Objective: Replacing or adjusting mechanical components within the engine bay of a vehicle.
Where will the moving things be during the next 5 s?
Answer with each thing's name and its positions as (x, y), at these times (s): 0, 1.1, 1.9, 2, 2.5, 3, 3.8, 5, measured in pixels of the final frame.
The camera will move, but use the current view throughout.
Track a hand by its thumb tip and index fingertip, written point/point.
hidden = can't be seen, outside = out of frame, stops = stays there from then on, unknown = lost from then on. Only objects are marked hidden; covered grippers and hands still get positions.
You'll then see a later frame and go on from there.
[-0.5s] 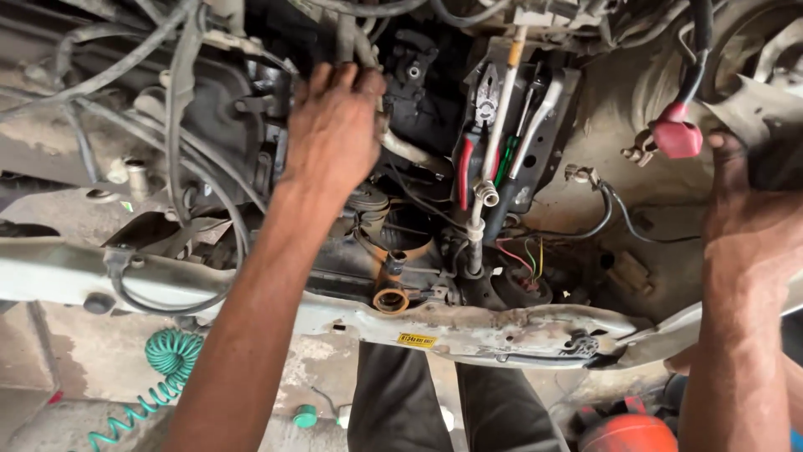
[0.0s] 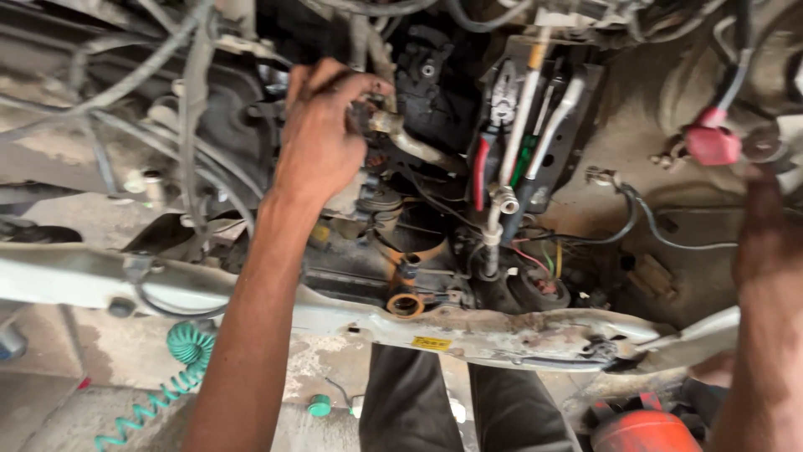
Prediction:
chrome ratchet wrench with black grip: (540, 153) (566, 238) (427, 246) (518, 269) (574, 116) (530, 161) stops
rusty flanged thermostat housing: (368, 119) (368, 119) (368, 119) (368, 119) (368, 119) (386, 131) (414, 168) (498, 316)
left hand: (353, 111)/(378, 92) (306, 101)/(307, 81) (295, 124)/(283, 89) (287, 113)/(269, 84) (327, 103)/(316, 68) (335, 121)/(316, 73) (336, 137)/(315, 95) (295, 101)/(296, 81)

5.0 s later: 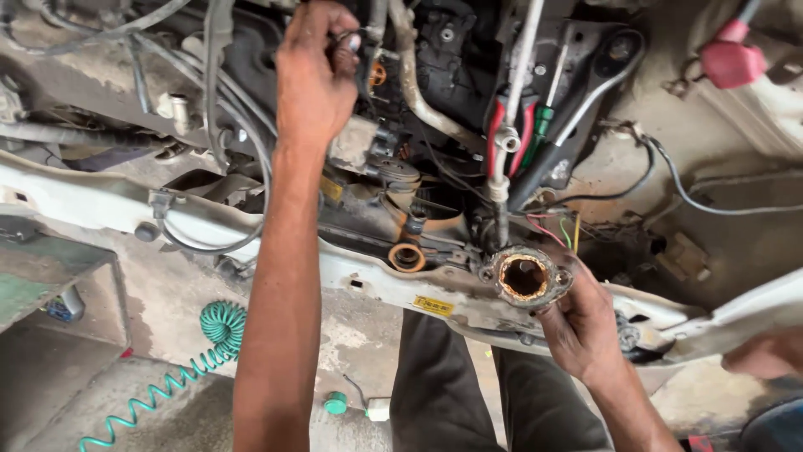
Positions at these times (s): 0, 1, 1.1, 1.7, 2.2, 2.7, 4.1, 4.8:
rusty flanged thermostat housing: (524, 277) (602, 238) (601, 242) (604, 247) (636, 227) (575, 156) stops
left hand: (342, 44)/(344, 18) (341, 33)/(337, 24) (341, 32)/(339, 23) (345, 29)/(341, 20) (343, 28)/(341, 20) (342, 20)/(338, 11) (348, 14)/(341, 3) (354, 23)/(354, 7)
right hand: (533, 290)/(530, 263) (600, 251)/(612, 225) (602, 253)/(611, 229) (593, 257)/(600, 235) (621, 257)/(637, 255) (574, 201)/(611, 158) (382, 73)/(385, 61) (402, 90)/(403, 67)

